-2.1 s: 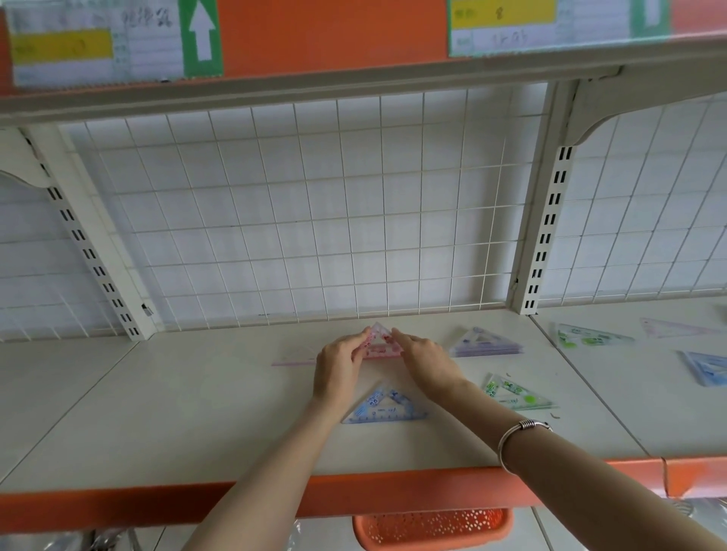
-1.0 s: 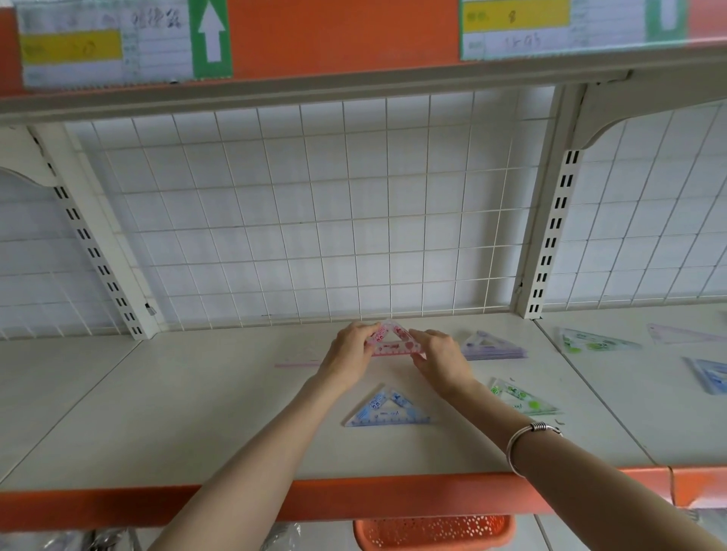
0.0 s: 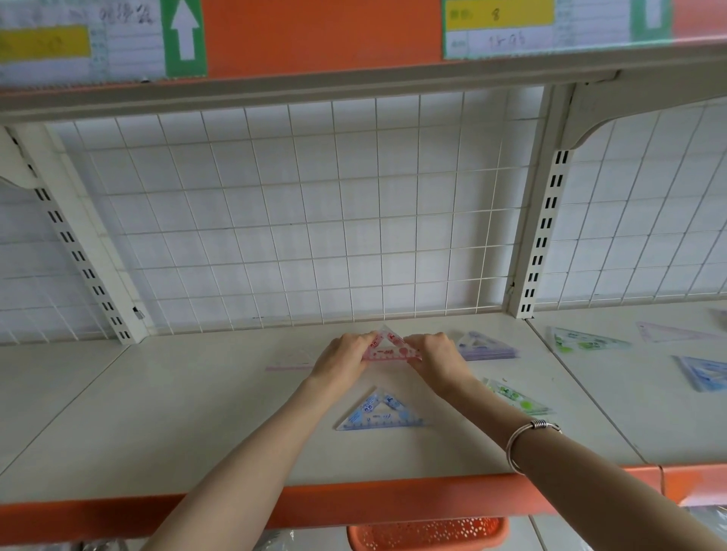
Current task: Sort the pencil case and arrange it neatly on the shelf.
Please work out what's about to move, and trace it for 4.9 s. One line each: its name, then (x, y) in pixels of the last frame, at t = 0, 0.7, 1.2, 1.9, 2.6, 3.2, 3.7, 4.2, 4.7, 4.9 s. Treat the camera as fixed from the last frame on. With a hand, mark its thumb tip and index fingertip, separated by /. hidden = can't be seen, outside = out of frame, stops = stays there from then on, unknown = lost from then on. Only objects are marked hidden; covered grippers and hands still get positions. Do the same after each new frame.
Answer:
blue patterned set square stack: (379, 414) (379, 414) (379, 414) (379, 414) (379, 414) (388, 404) (392, 403) (391, 402) (373, 401) (366, 401)
left hand: (366, 356)/(377, 327) (360, 360)/(369, 345) (362, 362)/(373, 323) (373, 359)/(376, 330) (373, 434)/(379, 377) (378, 419)/(385, 364) (380, 418)/(392, 361) (382, 417)/(399, 357) (459, 404)/(454, 373) (481, 418)/(469, 382)
right hand: (407, 349)/(405, 350) (403, 358)/(405, 346) (402, 359)/(406, 342) (402, 353)/(404, 331) (392, 426)/(386, 376) (406, 418)/(399, 374) (408, 416)/(401, 373) (406, 415)/(401, 374) (478, 404)/(468, 374) (504, 418)/(494, 379)

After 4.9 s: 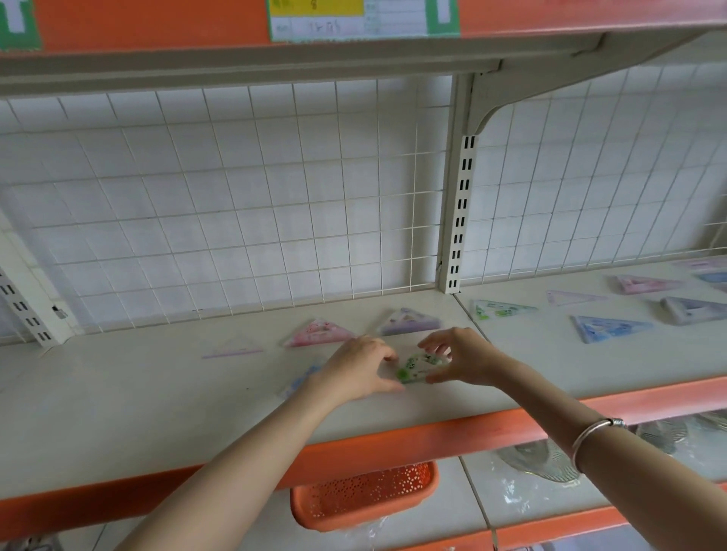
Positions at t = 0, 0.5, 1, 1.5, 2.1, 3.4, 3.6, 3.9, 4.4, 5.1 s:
green patterned set square stack: (420, 367) (431, 366) (436, 366) (442, 362) (441, 360) (436, 364) (435, 366) (434, 366) stops
left hand: (405, 383)/(397, 352) (411, 377)/(405, 360) (411, 378)/(400, 354) (397, 372)/(402, 368) (408, 358)/(412, 357) (409, 379)/(405, 353) (406, 378)/(404, 353) (405, 377)/(404, 353) (405, 379)/(404, 354) (386, 327)/(380, 310)
right hand: (425, 381)/(420, 348) (434, 380)/(428, 348) (440, 379)/(435, 347) (450, 370)/(456, 372) (452, 359)/(445, 354) (460, 367)/(444, 355) (462, 370)/(443, 358) (462, 372)/(444, 357) (462, 372)/(443, 358) (443, 326)/(435, 310)

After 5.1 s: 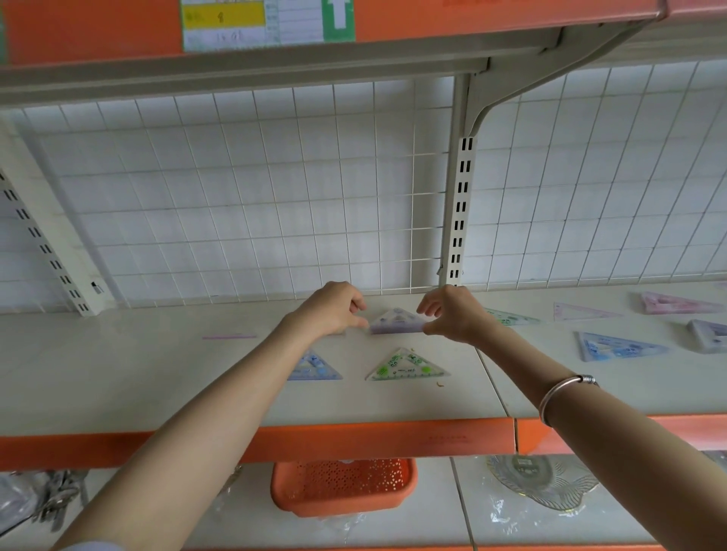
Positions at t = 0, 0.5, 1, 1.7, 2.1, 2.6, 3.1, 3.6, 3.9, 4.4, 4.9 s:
purple set square stack: (396, 323) (396, 323) (399, 321) (404, 322) (399, 317) (399, 318) (401, 320) (400, 319) (400, 311) (397, 307) (398, 316)
left hand: (366, 323)/(364, 307) (382, 326)/(378, 304) (382, 335)/(379, 312) (391, 336)/(379, 308) (386, 341)/(382, 320) (391, 319)/(386, 310) (388, 312)/(386, 313) (387, 317)/(387, 315) (388, 310)/(385, 309) (388, 303)/(383, 296) (386, 336)/(381, 310)
right hand: (424, 327)/(419, 311) (411, 321)/(418, 308) (408, 334)/(420, 322) (405, 326)/(419, 315) (406, 333)/(411, 314) (409, 310)/(408, 311) (430, 326)/(418, 299) (431, 323)/(416, 295) (426, 330)/(413, 308) (423, 316)/(421, 314) (418, 326)/(415, 317)

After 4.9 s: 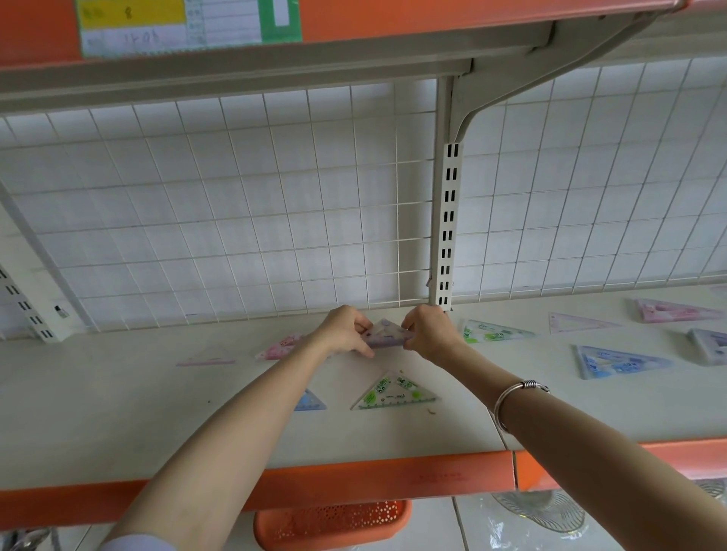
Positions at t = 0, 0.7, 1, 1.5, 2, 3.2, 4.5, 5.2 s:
blue patterned set square stack: (308, 401) (308, 401) (308, 401) (308, 401) (308, 401) (308, 401) (253, 404) (251, 405)
green patterned set square stack: (393, 393) (393, 393) (393, 393) (393, 393) (393, 393) (393, 387) (427, 385) (427, 385)
left hand: (373, 357)/(368, 328) (369, 359)/(366, 319) (359, 360)/(360, 320) (357, 359)/(363, 316) (365, 354)/(366, 330) (374, 404)/(376, 369) (252, 413)/(262, 384) (251, 413)/(258, 385)
right hand: (407, 344)/(404, 334) (407, 340)/(402, 327) (411, 341)/(405, 329) (409, 343)/(403, 330) (408, 344)/(409, 329) (405, 399)/(404, 371) (312, 404)/(316, 399) (311, 402)/(315, 397)

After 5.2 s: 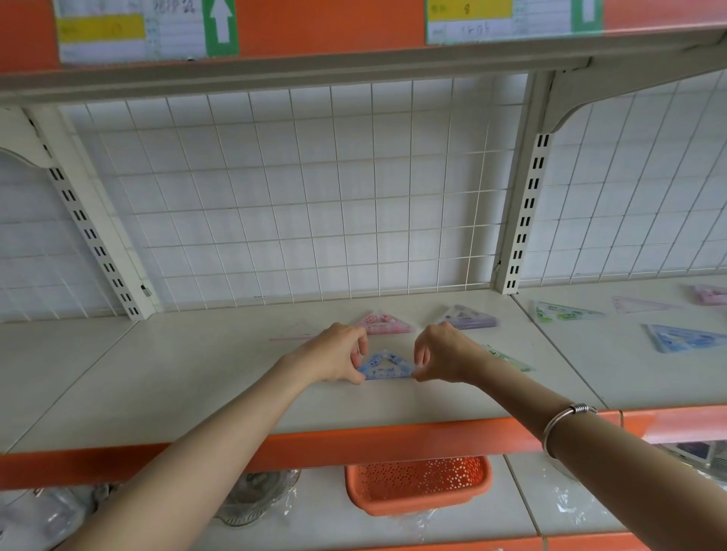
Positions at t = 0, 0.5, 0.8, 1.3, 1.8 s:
blue patterned set square stack: (386, 367) (366, 366) stops
left hand: (359, 380)/(364, 356) (289, 326)/(296, 314) (271, 334)/(286, 325) (264, 338)/(286, 331) (263, 336)/(266, 318)
right hand: (416, 371)/(417, 367) (378, 335)/(372, 324) (321, 339)/(316, 327) (308, 345)/(312, 341) (290, 347)/(300, 340)

